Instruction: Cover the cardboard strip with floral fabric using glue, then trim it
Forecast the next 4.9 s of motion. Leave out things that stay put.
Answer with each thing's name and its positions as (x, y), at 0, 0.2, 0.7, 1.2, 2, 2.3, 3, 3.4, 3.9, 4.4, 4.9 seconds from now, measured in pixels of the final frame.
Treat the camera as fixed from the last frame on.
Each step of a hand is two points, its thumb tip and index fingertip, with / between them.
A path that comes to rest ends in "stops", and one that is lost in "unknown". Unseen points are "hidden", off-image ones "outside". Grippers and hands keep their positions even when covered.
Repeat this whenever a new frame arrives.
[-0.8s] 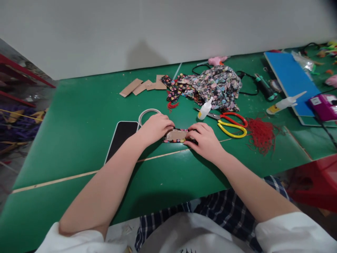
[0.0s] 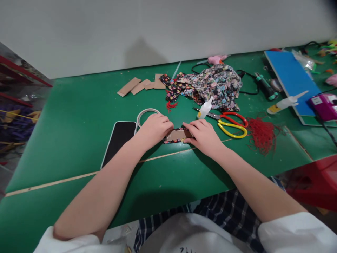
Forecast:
left hand: (172, 128)/(170, 130) (171, 129)/(169, 132) (172, 131)/(170, 133) (174, 131)/(183, 119) (175, 137)/(184, 127) (178, 143)/(185, 133) (159, 129)/(169, 117) (165, 130)/(168, 127) (164, 130)/(163, 133) stops
right hand: (185, 141)/(183, 124) (185, 140)/(183, 127) (185, 140)/(183, 129) (184, 140)/(183, 129) (184, 140)/(183, 130) (184, 139)/(184, 132) (184, 140)/(182, 132) (182, 137)/(173, 125) (181, 137)/(173, 132) (181, 136)/(174, 134) (181, 136)/(177, 136)

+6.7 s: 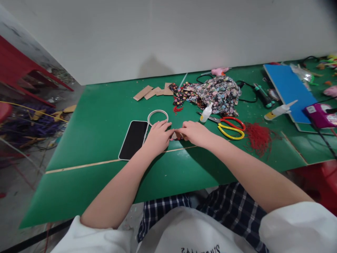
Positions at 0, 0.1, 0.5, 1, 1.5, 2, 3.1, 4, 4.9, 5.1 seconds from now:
cardboard strip wrapped in floral fabric: (177, 135) (177, 135) (179, 134) (184, 136) (183, 136) (184, 135) (190, 134) stops
left hand: (168, 134)/(174, 130) (169, 134)/(174, 132) (177, 134)/(178, 132) (181, 134)/(182, 133) (180, 136)/(184, 128) (182, 137)/(184, 131) (184, 138)/(186, 130) (188, 139)/(187, 131) stops
right hand: (184, 135)/(179, 134) (185, 136)/(179, 132) (187, 136)/(184, 132) (186, 136)/(186, 135) (186, 136)/(186, 136) (187, 137)/(186, 134) (203, 134)/(199, 128) (195, 138)/(195, 122) (190, 137)/(187, 124) (190, 137)/(186, 125)

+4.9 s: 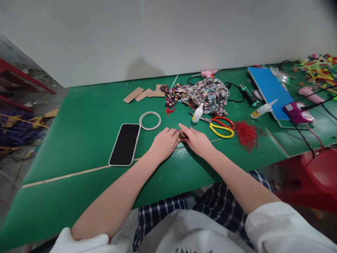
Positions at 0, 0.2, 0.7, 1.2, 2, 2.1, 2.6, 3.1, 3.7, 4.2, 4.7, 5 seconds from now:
cardboard strip wrapped in floral fabric: (181, 136) (182, 135) (181, 136) (179, 136) (172, 136) (172, 136) (171, 137) (172, 137) (173, 136) (173, 137) (182, 135) (182, 135)
left hand: (181, 140)/(179, 133) (181, 139)/(179, 134) (180, 140)/(179, 134) (172, 140)/(177, 131) (159, 140)/(166, 127) (159, 140)/(167, 128) (169, 144)/(167, 133) (161, 140)/(166, 133) (160, 137)/(159, 139) (164, 138)/(164, 138) (176, 133)/(176, 132) (173, 131)/(172, 130)
right hand: (183, 138)/(179, 125) (183, 138)/(179, 126) (183, 138)/(178, 124) (183, 138)/(177, 125) (181, 138)/(177, 132) (182, 138)/(178, 134) (182, 136)/(181, 137) (182, 137)/(178, 134) (183, 132)/(178, 129) (183, 132)/(181, 134) (195, 123)/(193, 126) (198, 128)/(198, 127)

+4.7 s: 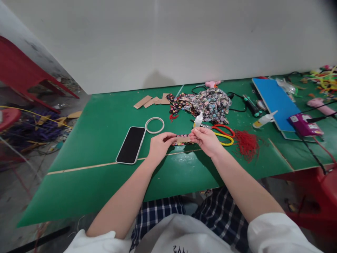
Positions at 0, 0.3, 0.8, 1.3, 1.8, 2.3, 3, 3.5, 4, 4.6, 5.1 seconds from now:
cardboard strip wrapped in floral fabric: (182, 140) (181, 139) (184, 139) (182, 140) (182, 140) (184, 140) (188, 143) (189, 130) (187, 135) (192, 135) (192, 136)
left hand: (176, 138)/(176, 136) (173, 136)/(174, 135) (173, 139)/(175, 137) (176, 141)/(176, 142) (177, 142)/(176, 143) (184, 146)/(182, 135) (187, 149)/(190, 133) (181, 136)/(174, 128) (189, 135)/(188, 137) (195, 145)/(193, 137) (190, 137)/(190, 134)
right hand: (192, 129)/(192, 132) (195, 134)/(196, 133) (197, 135)/(197, 131) (199, 131)/(201, 133) (200, 131)/(202, 134) (199, 132)/(199, 132) (199, 131)/(196, 134) (200, 132)/(197, 133) (192, 139)/(192, 141) (193, 135)/(196, 143) (197, 130)/(194, 141)

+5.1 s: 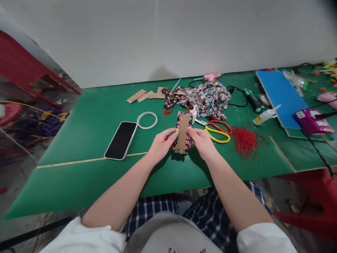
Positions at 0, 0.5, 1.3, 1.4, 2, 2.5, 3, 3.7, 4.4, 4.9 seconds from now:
cardboard strip wrapped in floral fabric: (183, 132) (181, 131) (186, 144) (185, 147) (181, 151) (180, 149) (163, 144) stops
small white glue bottle: (194, 115) (194, 115) (194, 115) (194, 115) (194, 115) (194, 115) (194, 115) (191, 109) (186, 119) (186, 123)
left hand: (180, 133)/(181, 130) (177, 132)/(177, 129) (181, 137)/(182, 132) (179, 134)/(180, 131) (178, 133)/(177, 132) (176, 132)/(175, 129) (175, 134)/(176, 136) (151, 126)/(151, 122) (158, 127)/(156, 124) (161, 131)/(160, 130)
right hand: (188, 126)/(185, 137) (180, 137)/(180, 136) (189, 129)/(185, 127) (186, 132)/(183, 131) (182, 136)/(180, 132) (185, 133)/(180, 130) (193, 122)/(198, 110) (190, 117)/(190, 114) (189, 115)/(188, 116) (188, 118)/(188, 119)

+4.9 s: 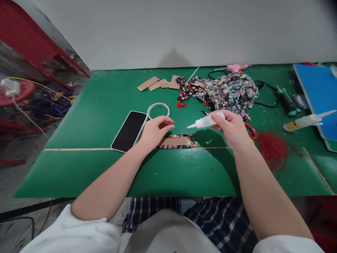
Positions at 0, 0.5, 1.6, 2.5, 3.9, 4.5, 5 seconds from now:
cardboard strip wrapped in floral fabric: (175, 141) (178, 141) (179, 141) (183, 138) stops
small white glue bottle: (208, 121) (205, 125) (205, 125) (213, 121) (207, 125) (208, 126) (207, 128)
left hand: (175, 127)/(173, 124) (178, 132)/(176, 131) (179, 136)/(179, 134) (183, 146)/(181, 132) stops
right hand: (210, 115)/(209, 116) (203, 122)/(204, 124) (203, 122)/(204, 124) (210, 118)/(212, 115) (203, 119)/(207, 124) (203, 119)/(207, 124) (202, 122)/(205, 127)

